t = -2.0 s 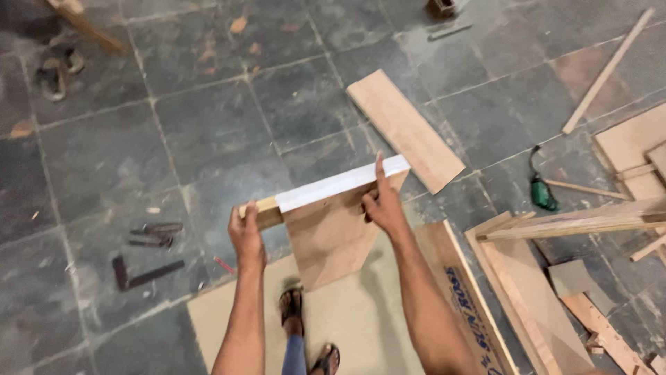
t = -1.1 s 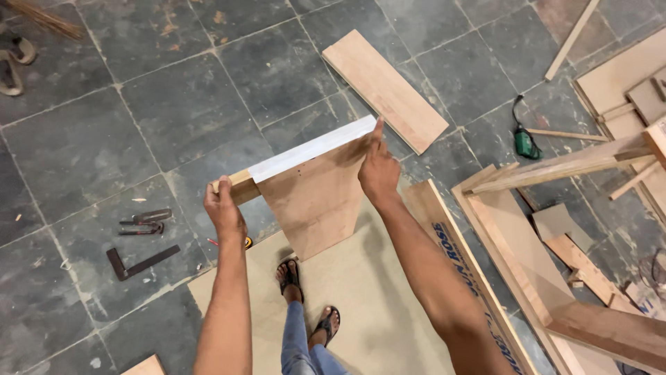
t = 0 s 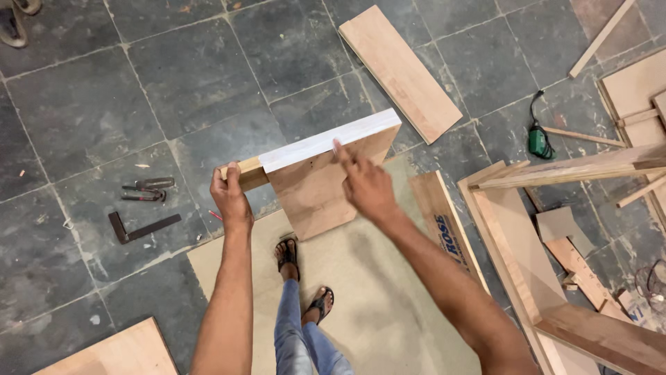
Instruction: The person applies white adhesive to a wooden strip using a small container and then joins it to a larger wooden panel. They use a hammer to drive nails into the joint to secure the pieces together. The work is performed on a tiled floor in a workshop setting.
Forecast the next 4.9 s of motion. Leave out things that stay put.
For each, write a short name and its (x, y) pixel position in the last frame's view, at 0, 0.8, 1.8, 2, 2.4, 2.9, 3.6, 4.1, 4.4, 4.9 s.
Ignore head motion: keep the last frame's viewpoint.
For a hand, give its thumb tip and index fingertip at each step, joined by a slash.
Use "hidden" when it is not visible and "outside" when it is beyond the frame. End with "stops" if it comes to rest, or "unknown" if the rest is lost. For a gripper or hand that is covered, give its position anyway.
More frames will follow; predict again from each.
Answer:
wooden panel with white-coated edge and attached strip: (325, 175) (325, 178) (321, 174) (321, 172) (322, 176) (315, 167) (310, 161) (320, 171) (326, 170) (329, 176)
left hand: (233, 166)/(237, 170) (237, 168)/(242, 170) (234, 159)/(240, 162) (234, 158)/(239, 160) (236, 164)/(241, 167) (228, 148)/(233, 153) (227, 137)/(232, 145) (233, 158)/(237, 161) (237, 163)/(241, 163) (237, 171)/(241, 171)
right hand: (352, 178)/(339, 143) (329, 199)/(330, 167) (370, 158)/(374, 121) (345, 205)/(337, 160) (356, 165)/(374, 115) (376, 144)/(399, 106) (348, 189)/(339, 155) (365, 165)/(386, 121) (386, 157)/(405, 129) (389, 169)/(398, 151)

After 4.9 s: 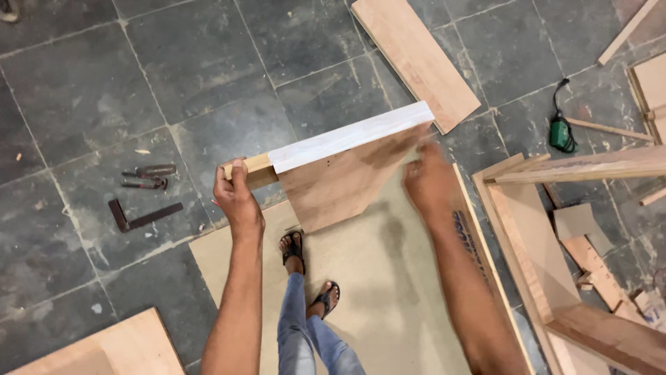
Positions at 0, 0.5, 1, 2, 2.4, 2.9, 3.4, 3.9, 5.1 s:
wooden panel with white-coated edge and attached strip: (341, 169) (347, 171) (357, 187) (401, 283) (416, 313) (401, 289) (402, 288) (402, 288) (381, 247)
left hand: (237, 163)/(243, 164) (241, 176)/(247, 175) (251, 197)/(257, 196) (304, 314)/(294, 298) (328, 351)/(318, 331) (309, 318)/(302, 295) (310, 328)/(298, 293) (303, 326)/(287, 290) (300, 315)/(294, 294)
right hand: (409, 160)/(420, 141) (316, 217)/(312, 186) (325, 245)/(317, 224) outside/(452, 368) outside outside outside outside/(440, 369) outside

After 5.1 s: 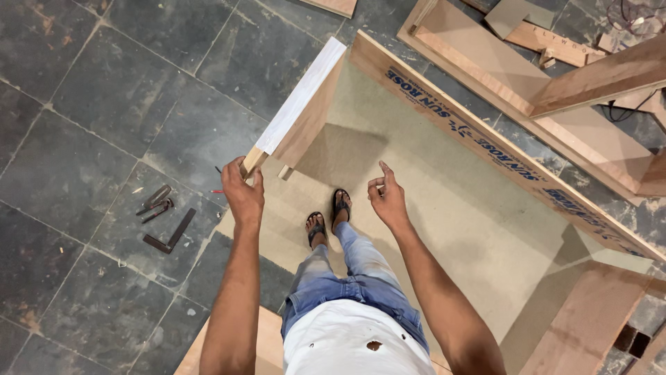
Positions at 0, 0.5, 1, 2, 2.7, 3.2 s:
left hand: (258, 169)/(244, 158) (259, 169)/(232, 153) (263, 172)/(230, 155) (384, 238)/(387, 235) (550, 329)/(540, 323) (656, 363)/(648, 351)
right hand: (373, 187)/(382, 162) (374, 188)/(383, 163) (373, 188)/(381, 163) (445, 265)/(462, 257) (557, 371)/(562, 371) outside

